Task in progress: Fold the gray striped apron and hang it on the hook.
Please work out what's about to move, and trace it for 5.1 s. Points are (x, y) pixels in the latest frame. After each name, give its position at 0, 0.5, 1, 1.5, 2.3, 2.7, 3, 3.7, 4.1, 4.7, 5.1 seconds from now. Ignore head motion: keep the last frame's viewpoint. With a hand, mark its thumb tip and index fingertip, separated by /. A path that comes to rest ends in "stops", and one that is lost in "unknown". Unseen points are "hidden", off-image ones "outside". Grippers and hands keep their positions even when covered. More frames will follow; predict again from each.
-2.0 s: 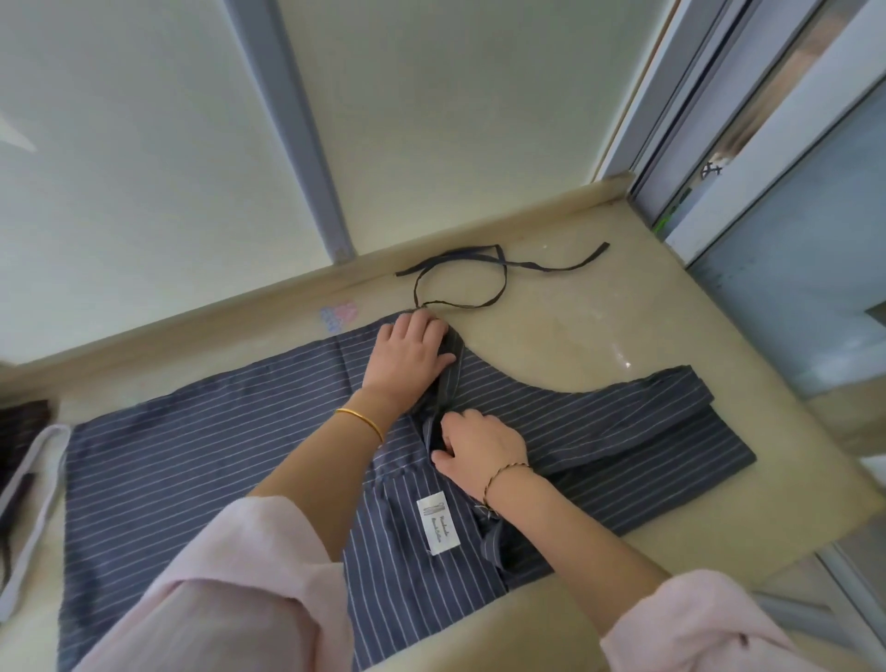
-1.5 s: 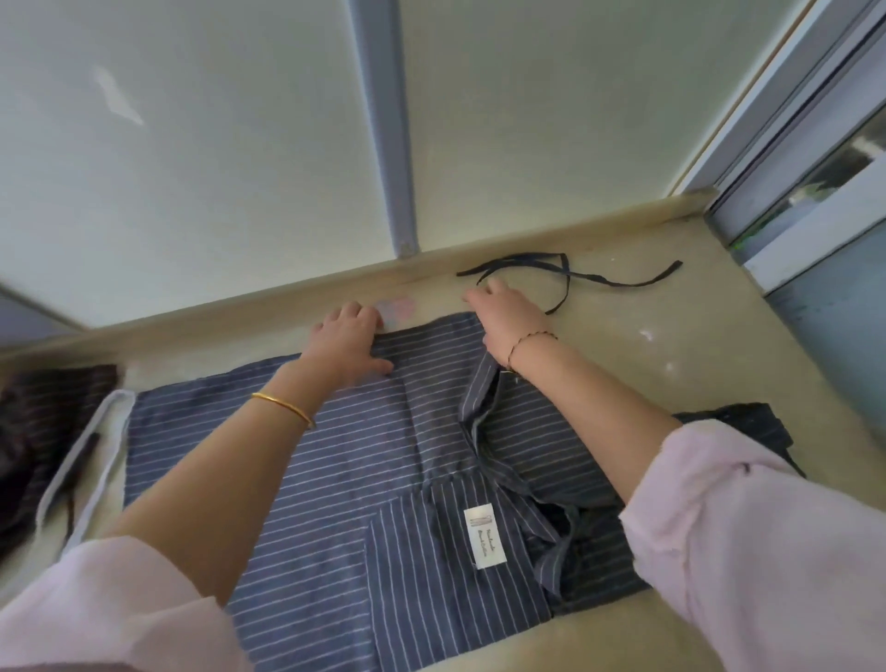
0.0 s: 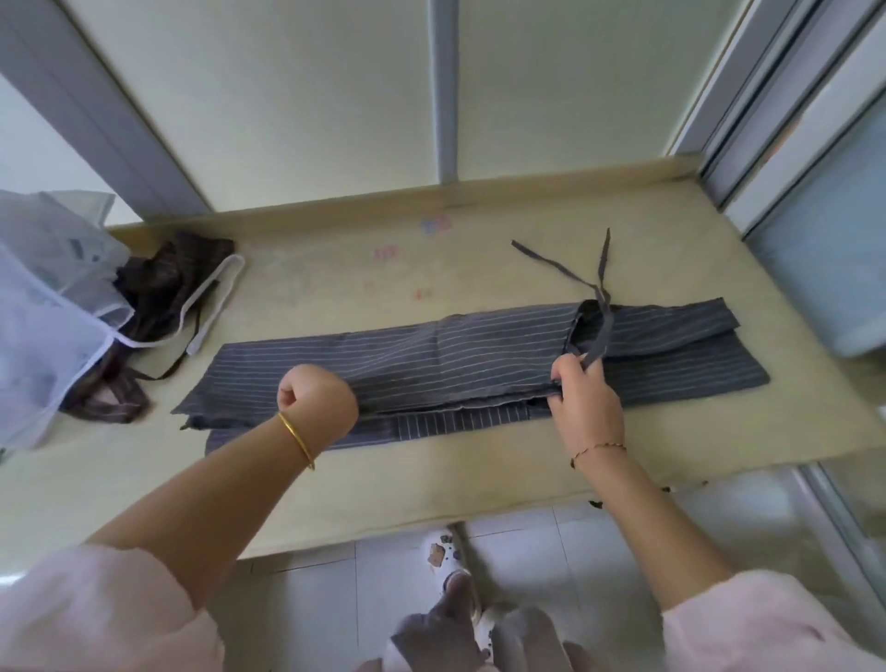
gray striped apron: (464, 371) (466, 376) (467, 377) (468, 383) (475, 365) (502, 341) (567, 324) (587, 350) (424, 331) (440, 323) (444, 329)
left hand: (313, 413)/(307, 419) (524, 399)/(524, 359) (520, 414)/(524, 359) (388, 384)/(391, 357) (259, 373)/(235, 371) (419, 246)/(409, 242) (610, 192)/(602, 202) (524, 300)/(516, 305) (363, 298)/(354, 302) (364, 315)/(342, 324) (366, 319)/(344, 330)
right hand: (558, 391)/(560, 375) (579, 417)/(591, 407) (595, 586)/(639, 542) (511, 422)/(501, 421) (431, 400)/(432, 329) (433, 365)/(436, 335) (574, 310)/(581, 300) (656, 347)/(653, 355) (492, 307)/(491, 311) (538, 287)/(531, 299) (553, 301)/(548, 317)

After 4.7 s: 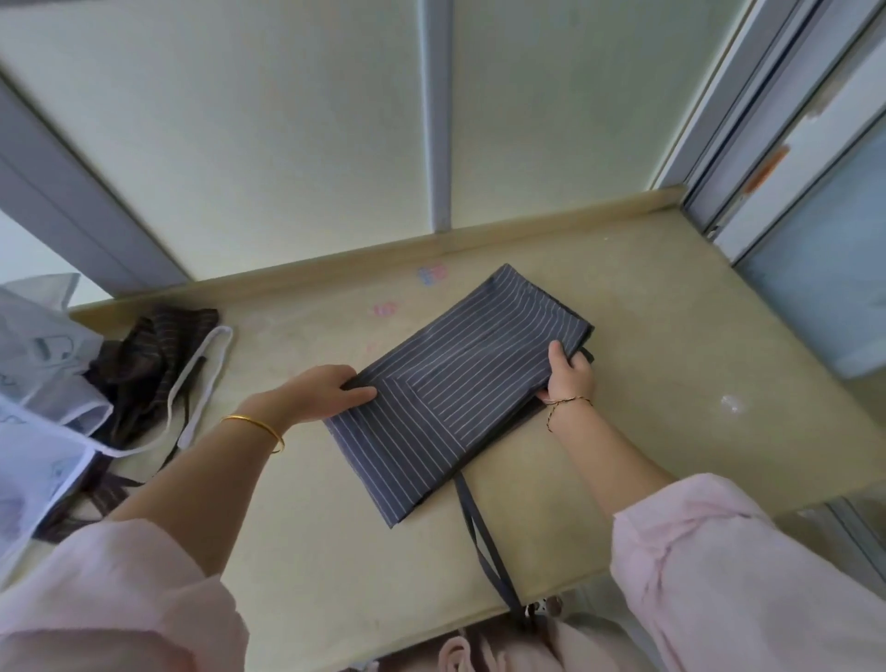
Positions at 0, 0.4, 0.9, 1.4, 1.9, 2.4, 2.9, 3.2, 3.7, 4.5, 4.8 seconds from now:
gray striped apron: (457, 388) (459, 391) (456, 399) (468, 421) (470, 421) (476, 419) (471, 438) (458, 424) (458, 417) (471, 421) (473, 424)
left hand: (376, 387)/(352, 400) (376, 389)/(352, 402) (380, 409)/(366, 424) (415, 422)/(406, 446) (416, 416)/(432, 403) (425, 541)/(453, 501) (458, 434)/(474, 436) (389, 354)/(432, 384) (412, 392)/(404, 395) (483, 416)/(474, 367) (469, 376)/(465, 353)
right hand: (554, 342)/(548, 353) (567, 351)/(562, 366) (532, 373)/(526, 357) (494, 417)/(483, 393) (531, 434)/(516, 424) (539, 442)/(515, 418) (536, 474)/(537, 488) (521, 429)/(528, 452) (510, 428)/(518, 439) (619, 355)/(568, 360) (576, 321)/(572, 308)

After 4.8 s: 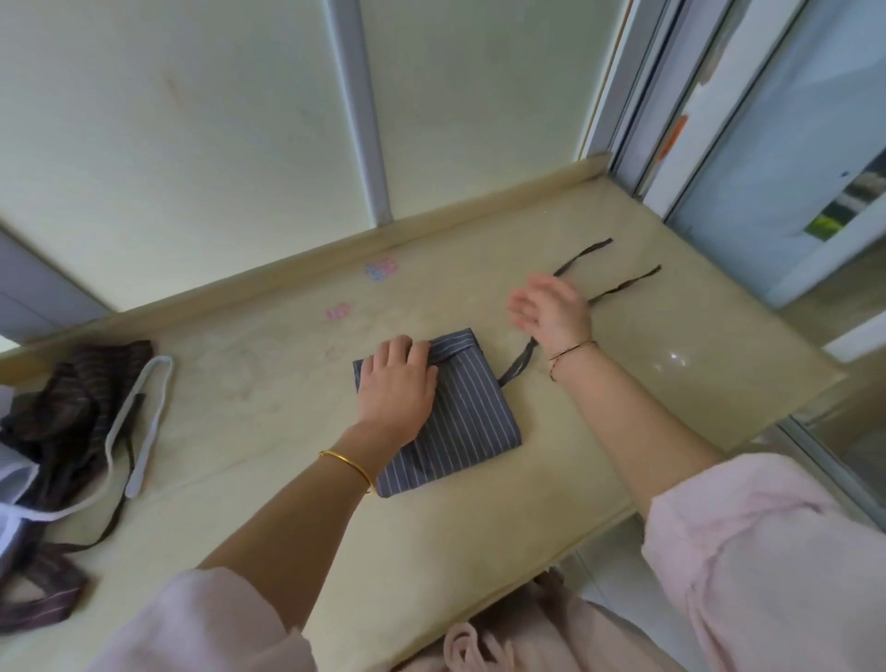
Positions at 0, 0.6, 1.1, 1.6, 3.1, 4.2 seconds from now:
left hand: (434, 362)/(425, 340) (406, 358)/(408, 343) (412, 369)/(389, 344) (413, 372)/(395, 352) (421, 390)/(422, 383) (384, 386)/(382, 376)
right hand: (529, 289)/(523, 278) (441, 358)/(440, 327) (422, 332)/(452, 351) (446, 356)/(450, 344) (459, 371)/(460, 363) (456, 351)/(470, 353)

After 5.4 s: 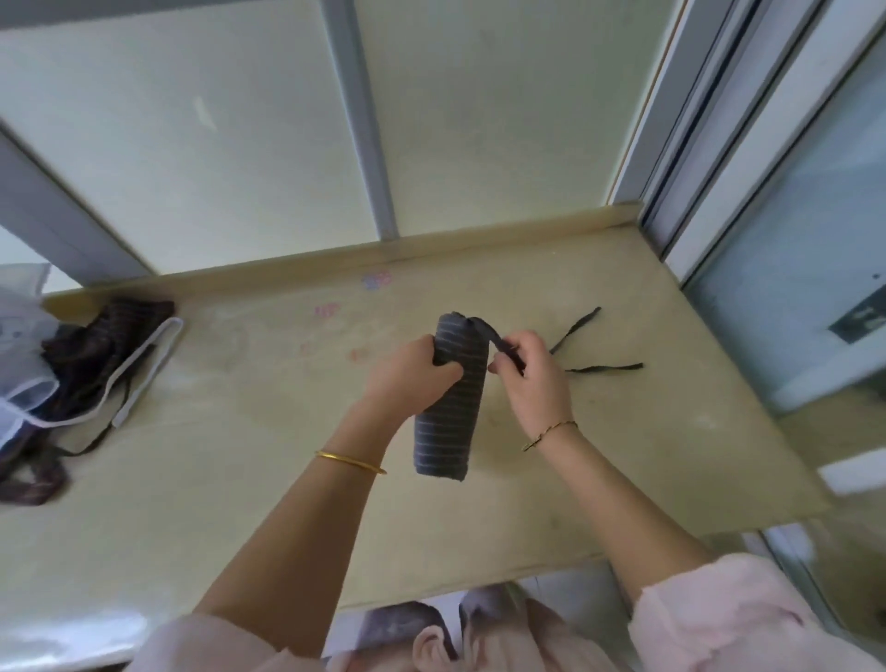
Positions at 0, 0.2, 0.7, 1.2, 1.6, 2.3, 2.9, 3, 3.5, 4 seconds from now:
gray striped apron: (453, 398) (469, 391) (467, 396) (485, 396) (491, 395) (493, 397) (491, 396) (488, 396) (494, 366) (494, 336)
left hand: (455, 364)/(444, 364) (460, 362)/(452, 361) (457, 368)/(448, 374) (478, 372)/(468, 376) (470, 383)/(479, 382) (486, 370)/(459, 359) (455, 392)/(468, 384) (454, 401)/(468, 395) (476, 372)/(485, 368) (485, 328)/(497, 336)
right hand: (496, 351)/(497, 345) (509, 328)/(507, 354) (468, 390)/(479, 385) (488, 384)/(478, 385) (478, 386)/(480, 383) (496, 383)/(497, 381) (513, 395)/(511, 388) (516, 398)/(514, 391) (516, 372)/(519, 366) (512, 322)/(518, 317)

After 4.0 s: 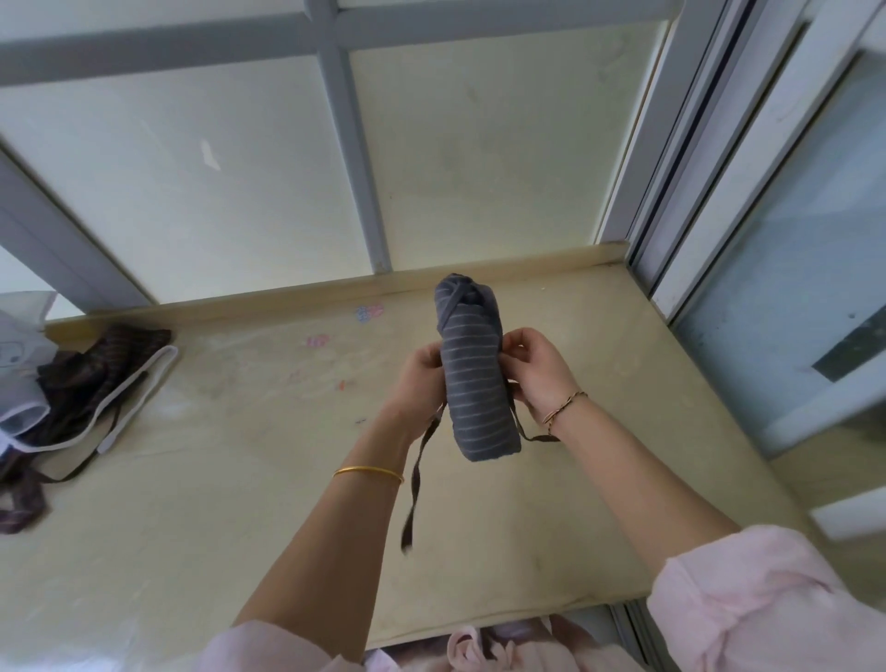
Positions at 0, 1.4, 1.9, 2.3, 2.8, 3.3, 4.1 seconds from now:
gray striped apron: (475, 369) (491, 389) (479, 384) (482, 395) (487, 457) (471, 453) (468, 454)
left hand: (465, 360)/(476, 368) (471, 363)/(478, 371) (466, 364)/(465, 369) (445, 404)/(432, 405) (489, 389)/(493, 397) (476, 418)/(498, 409) (459, 382)/(469, 385)
right hand: (493, 354)/(498, 350) (504, 369)/(491, 376) (498, 365)/(495, 386) (470, 368)/(493, 393) (458, 430)/(472, 432) (497, 394)/(487, 397) (479, 397)/(487, 413)

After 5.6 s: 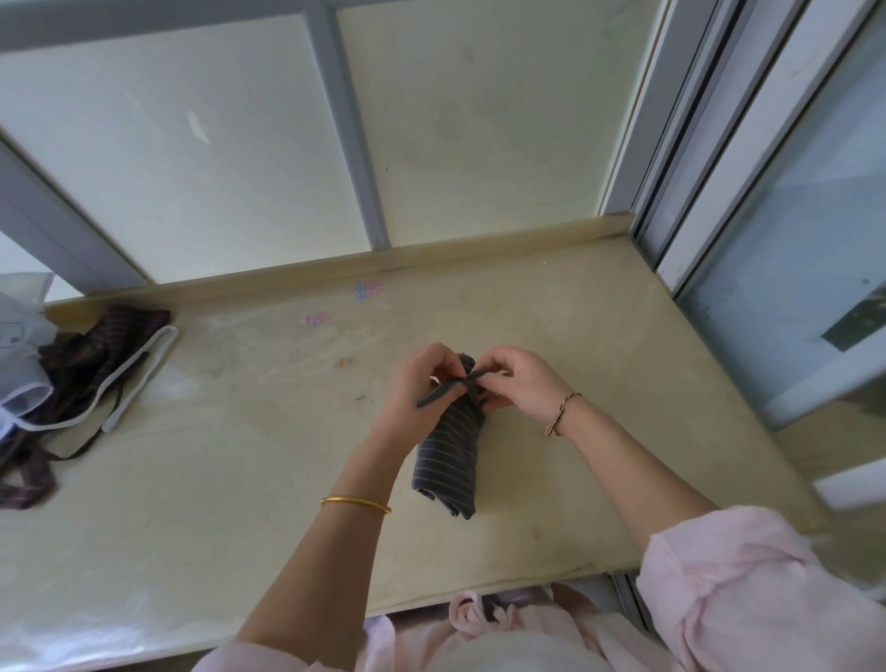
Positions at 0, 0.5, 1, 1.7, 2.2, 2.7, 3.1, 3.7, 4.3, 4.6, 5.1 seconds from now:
gray striped apron: (450, 439) (451, 435) (451, 435) (449, 439) (450, 437) (458, 416) (456, 415) (452, 399) (377, 188) outside outside
left hand: (461, 382)/(460, 377) (434, 368)/(447, 389) (403, 379)/(401, 393) (460, 369)/(462, 387) (448, 363)/(448, 362) (452, 374)/(461, 370) (441, 372)/(440, 377) (446, 379)/(431, 364) (360, 161)/(331, 123) outside outside
right hand: (475, 378)/(471, 376) (493, 373)/(517, 398) (491, 396)/(502, 410) (476, 379)/(466, 370) (462, 383)/(460, 379) (473, 370)/(468, 377) (498, 378)/(501, 365) (487, 390)/(487, 389) (378, 187)/(388, 164) outside outside

